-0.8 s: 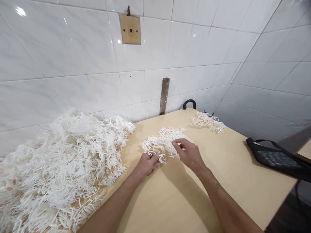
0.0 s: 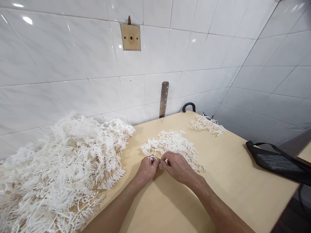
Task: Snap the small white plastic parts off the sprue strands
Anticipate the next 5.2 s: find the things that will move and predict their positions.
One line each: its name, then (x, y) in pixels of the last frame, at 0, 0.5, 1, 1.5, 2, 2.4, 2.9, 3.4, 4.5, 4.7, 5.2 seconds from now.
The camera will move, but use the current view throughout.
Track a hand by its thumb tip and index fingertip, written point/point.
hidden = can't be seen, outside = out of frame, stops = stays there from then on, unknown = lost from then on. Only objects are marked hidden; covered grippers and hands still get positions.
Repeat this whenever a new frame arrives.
right hand: (164, 161)/(162, 165) (163, 159)/(162, 161) (172, 151)/(170, 153) (162, 159)/(159, 159) (162, 159)/(160, 160) (161, 157)/(162, 163) (162, 159)/(161, 162) (161, 159)/(161, 163) (161, 157)/(159, 158) (160, 159)/(162, 164) (159, 160)/(164, 166)

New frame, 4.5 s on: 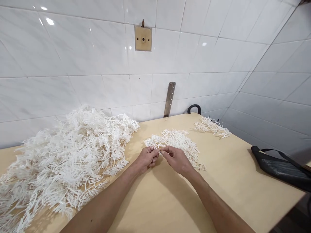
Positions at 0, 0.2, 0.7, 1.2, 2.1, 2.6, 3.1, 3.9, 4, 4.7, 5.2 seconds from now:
white plastic sprue strand: (155, 144) (155, 145) (155, 145) (155, 145) (155, 145) (154, 145) (153, 144) (153, 144) (154, 144) (156, 146) (159, 150)
right hand: (163, 151)/(161, 152) (162, 153)/(163, 158) (161, 154)/(165, 160) (162, 156)/(166, 162) (162, 153)/(163, 159) (161, 156)/(163, 160) (162, 156)/(162, 156) (161, 152)/(160, 156) (160, 153)/(161, 157) (172, 144)/(170, 147) (162, 151)/(163, 158)

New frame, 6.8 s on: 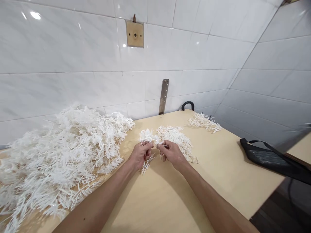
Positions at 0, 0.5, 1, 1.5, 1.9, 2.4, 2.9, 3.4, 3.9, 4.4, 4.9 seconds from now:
right hand: (158, 144)/(161, 150) (161, 142)/(160, 145) (160, 142)/(159, 147) (160, 143)/(159, 147) (160, 144)/(160, 147) (160, 142)/(160, 144) (160, 143)/(161, 145) (158, 145)/(158, 146) (158, 146)/(157, 145) (161, 142)/(161, 144) (164, 141)/(163, 139)

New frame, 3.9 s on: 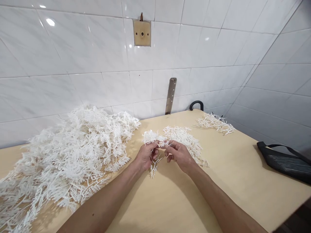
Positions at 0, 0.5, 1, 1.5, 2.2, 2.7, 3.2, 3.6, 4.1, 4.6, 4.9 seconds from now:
left hand: (160, 141)/(159, 146) (160, 142)/(159, 145) (161, 142)/(159, 146) (159, 143)/(159, 144) (156, 141)/(157, 142) (161, 145)/(162, 148) (156, 141)/(153, 145) (160, 144)/(155, 142) (160, 145)/(155, 142) (159, 143)/(154, 143) (151, 142)/(150, 140)
right hand: (165, 146)/(163, 146) (168, 142)/(168, 145) (171, 141)/(170, 140) (169, 146)/(167, 140) (180, 146)/(178, 149) (168, 145)/(168, 150) (164, 152)/(165, 149) (167, 151)/(167, 151) (168, 144)/(169, 148) (164, 147)/(170, 155) (164, 148)/(167, 154)

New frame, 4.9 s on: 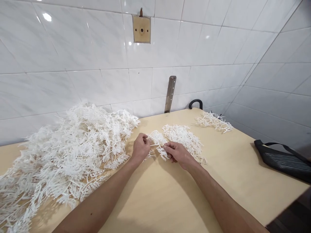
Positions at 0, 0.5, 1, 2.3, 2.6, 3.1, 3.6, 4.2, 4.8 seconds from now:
left hand: (151, 140)/(149, 138) (167, 148)/(161, 151) (163, 148)/(159, 151) (160, 147)/(155, 151) (160, 148)/(156, 152) (160, 149)/(156, 152) (165, 147)/(158, 152) stops
right hand: (163, 146)/(166, 151) (165, 142)/(166, 148) (163, 145)/(163, 148) (164, 147)/(163, 148) (165, 146)/(164, 147) (167, 145)/(166, 148) (174, 140)/(173, 141) (167, 146)/(164, 148) (184, 137)/(183, 137)

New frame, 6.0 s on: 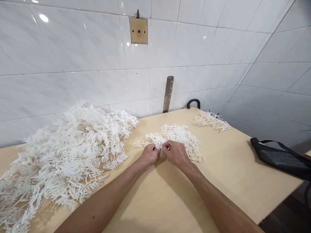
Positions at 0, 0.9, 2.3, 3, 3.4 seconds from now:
right hand: (166, 147)/(163, 149) (163, 147)/(163, 150) (169, 141)/(168, 144) (165, 150)/(162, 152) (164, 151)/(162, 152)

